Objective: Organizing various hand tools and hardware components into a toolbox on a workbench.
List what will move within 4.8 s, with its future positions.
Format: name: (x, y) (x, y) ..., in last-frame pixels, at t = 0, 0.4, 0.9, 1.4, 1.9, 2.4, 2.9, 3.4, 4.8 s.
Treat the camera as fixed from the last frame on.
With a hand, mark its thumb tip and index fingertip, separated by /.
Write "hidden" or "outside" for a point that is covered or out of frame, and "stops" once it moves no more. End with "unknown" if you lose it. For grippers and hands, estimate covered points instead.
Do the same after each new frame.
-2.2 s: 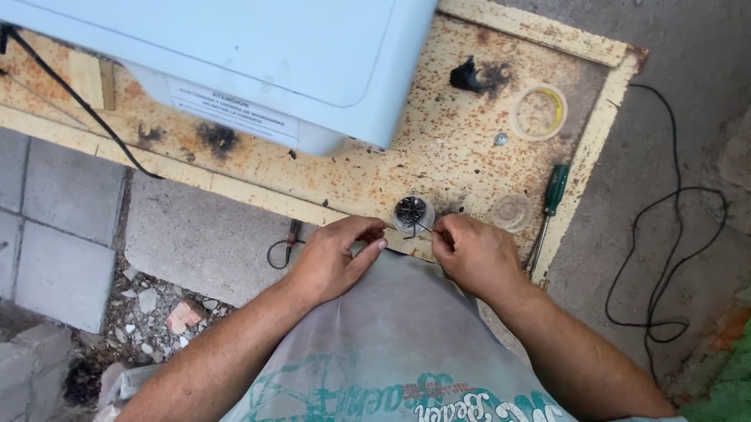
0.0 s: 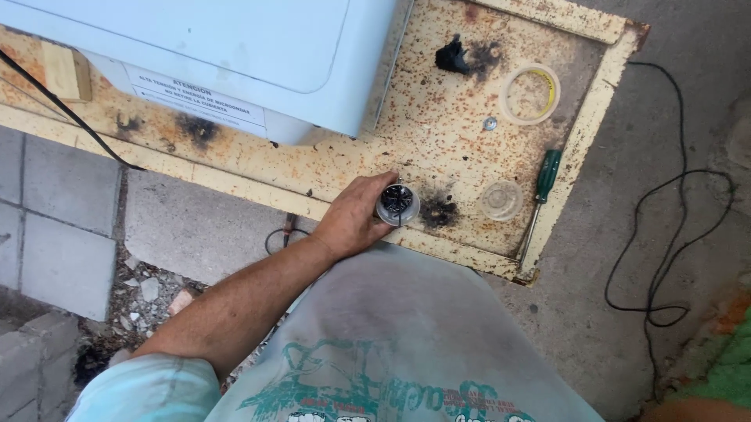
small clear plastic jar of bits: (398, 204) (397, 211) (393, 216) (382, 218) (370, 212) (362, 206) stops
long thin dark drill bit: (400, 217) (401, 223) (396, 228) (386, 230) (375, 224) (366, 220) stops
left hand: (394, 227)/(396, 174) (397, 231)/(394, 189) (393, 236)/(385, 195) (383, 237)/(374, 197) (374, 232)/(362, 190) (354, 229)/(337, 182) (337, 233)/(322, 195) (307, 234)/(298, 203) (235, 263)/(238, 242)
right hand: (599, 297)/(609, 270) (470, 203)/(471, 192) (448, 198)/(453, 190) (441, 197)/(446, 191) (434, 199)/(438, 190) (400, 190)/(402, 182) (394, 192)/(394, 180) (397, 193)/(393, 187) (280, 280)/(261, 287)

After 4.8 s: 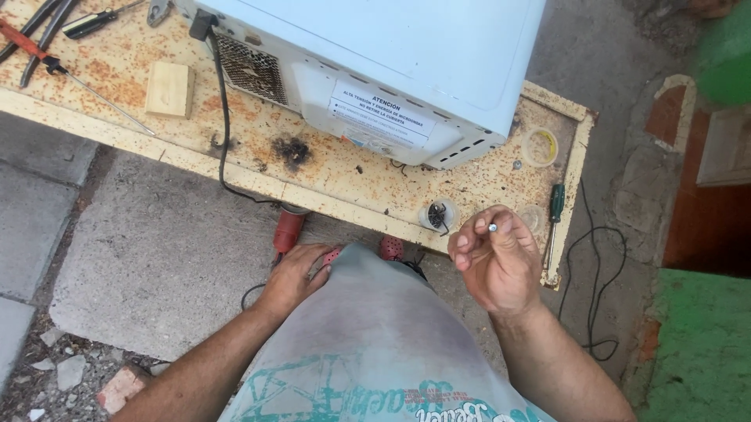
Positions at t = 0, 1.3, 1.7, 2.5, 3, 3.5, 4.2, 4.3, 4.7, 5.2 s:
small clear plastic jar of bits: (439, 216) (439, 216) (439, 216) (473, 230) (442, 245) (439, 244) (398, 269) (384, 275) (330, 301) (292, 279)
round clear plastic lid: (532, 219) (532, 219) (532, 219) (542, 220) (527, 232) (509, 246) hidden hidden hidden (355, 278)
long thin dark drill bit: (445, 227) (445, 227) (445, 227) (478, 241) (448, 256) (445, 254) (392, 290) (382, 296) (318, 331) (310, 282)
left hand: (330, 268)/(333, 248) (371, 265)/(375, 238) (443, 242)/(436, 199) (486, 248)/(479, 209) (455, 263)/(443, 223) (445, 262)/(435, 222) (411, 288)/(386, 249) (396, 298)/(370, 261) (342, 326)/(311, 287) (312, 301)/(269, 268)
right hand: (505, 216)/(482, 227) (515, 248)/(519, 236) (533, 239)/(535, 228) (549, 211)/(538, 207) (514, 175)/(519, 168) (496, 220)/(486, 215) (411, 301)/(407, 292) (394, 312)/(385, 300) (329, 343)/(324, 334) (331, 280)/(324, 269)

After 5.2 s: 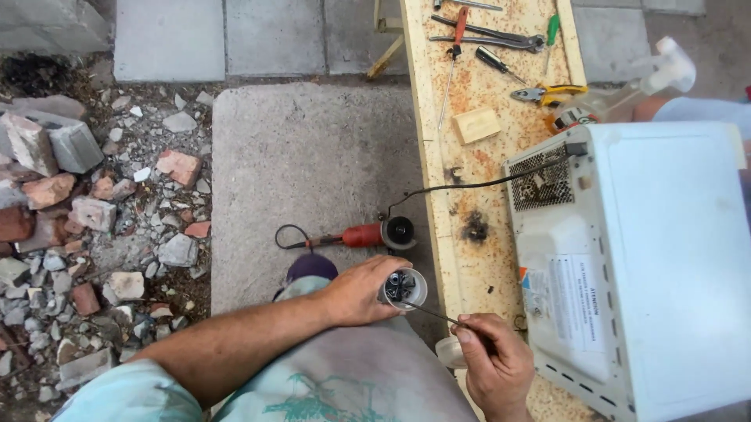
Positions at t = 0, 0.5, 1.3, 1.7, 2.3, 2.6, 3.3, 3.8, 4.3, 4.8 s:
small clear plastic jar of bits: (404, 290) (366, 203) outside outside outside outside outside outside outside outside
round clear plastic lid: (452, 352) (449, 277) outside outside outside outside outside outside outside outside
long thin dark drill bit: (437, 315) (435, 236) outside outside hidden hidden hidden hidden hidden hidden
left hand: (401, 318)/(409, 268) (367, 225)/(368, 179) outside outside outside outside outside outside outside outside
right hand: (456, 336)/(460, 325) (467, 243)/(469, 238) outside outside outside outside outside outside outside outside

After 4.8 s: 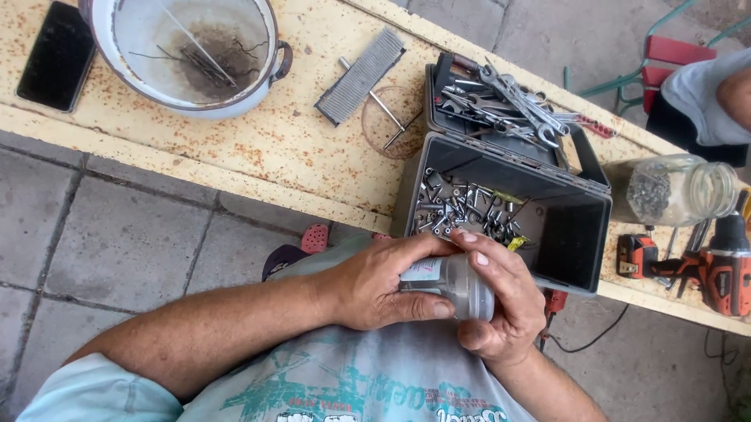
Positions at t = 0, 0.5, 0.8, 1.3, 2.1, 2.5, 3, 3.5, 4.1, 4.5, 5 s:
small clear plastic jar of bits: (441, 285) (445, 273) (439, 272) (416, 280) (407, 244) (410, 245) (394, 253) (398, 261) (391, 261) (395, 261) (453, 244)
round clear plastic lid: (480, 288) (483, 274) (476, 272) (450, 281) (428, 234) (426, 233) (402, 231) (409, 238) (399, 233) (401, 234) (454, 231)
left hand: (446, 309)/(464, 252) (450, 278)/(467, 246) (440, 269)/(464, 247) (417, 276)/(447, 250) (392, 222)/(437, 219) (390, 227)/(429, 214) (398, 236)/(420, 230) (384, 219)/(426, 229) (376, 317)/(398, 204) (382, 320)/(403, 216) (462, 270)/(465, 202)
right hand: (468, 342)/(473, 256) (469, 326)/(476, 247) (457, 326)/(463, 245) (433, 329)/(440, 244) (379, 302)/(447, 221) (379, 279)/(440, 212) (368, 301)/(417, 227) (366, 290)/(418, 226) (363, 303)/(431, 208) (369, 307)/(420, 222) (450, 306)/(502, 262)

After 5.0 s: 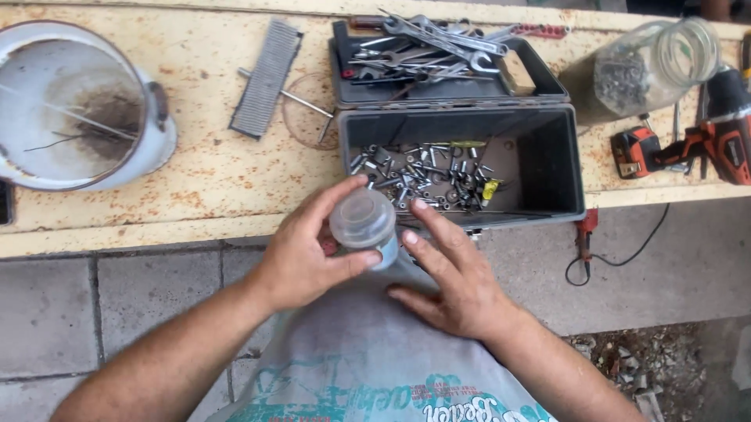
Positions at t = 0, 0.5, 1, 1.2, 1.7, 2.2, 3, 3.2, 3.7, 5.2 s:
small clear plastic jar of bits: (366, 230) (538, 161) (536, 149) stops
round clear plastic lid: (361, 217) (540, 158) (538, 147) stops
long chrome T-handle wrench: hidden hidden hidden hidden hidden hidden hidden hidden (624, 77) (547, 195)
left hand: (377, 257)/(368, 181) (528, 184)/(559, 139) (542, 194)/(561, 150) (508, 203)/(502, 176) (459, 196)/(457, 180) (464, 189)/(461, 177) (541, 87)/(523, 77) (525, 84)/(519, 78) (598, 66)/(598, 63) (544, 207)/(533, 192)
right hand: (390, 293)/(408, 236) (566, 227)/(575, 209) (570, 233)/(580, 213) (573, 226)/(577, 208) (588, 181)/(594, 171) (585, 173)/(587, 169) (543, 202)/(543, 190) (548, 199)/(548, 188) (546, 203)/(546, 192) (538, 203)/(533, 191)

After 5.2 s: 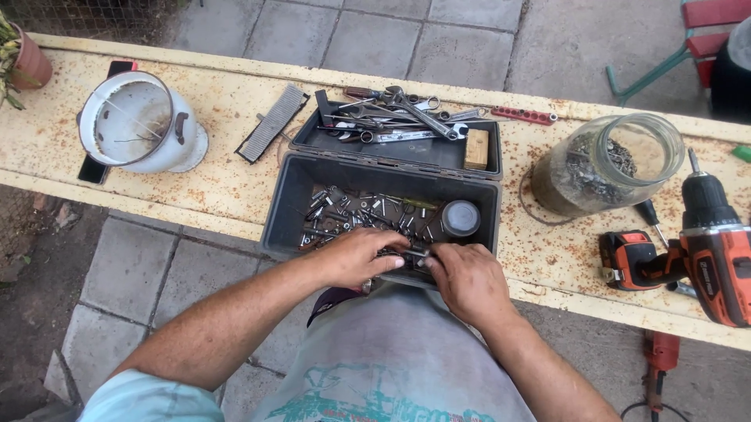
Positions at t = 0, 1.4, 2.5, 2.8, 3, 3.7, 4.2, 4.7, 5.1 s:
long chrome T-handle wrench: (408, 251) (375, 227) (375, 227) (375, 227) (375, 227) hidden hidden hidden hidden
bunch of steel wrenches and thin rods: (401, 116) (423, 119) (413, 98) (422, 76) (423, 62) (397, 219) (388, 233) (389, 235) (379, 223)
left hand: (402, 261)/(409, 248) (428, 135)/(421, 104) (427, 117)/(424, 111) (438, 95)/(431, 88) (445, 80)/(429, 76) (399, 229)/(403, 212) (383, 249)/(397, 230) (378, 250)/(388, 223) (383, 231)/(395, 207)
right hand: (428, 264)/(429, 253) (436, 253)/(442, 241) (435, 252)/(439, 240) (434, 251)/(437, 240) (433, 251)/(437, 241) (429, 257)/(435, 250) (427, 263)/(441, 272) stops

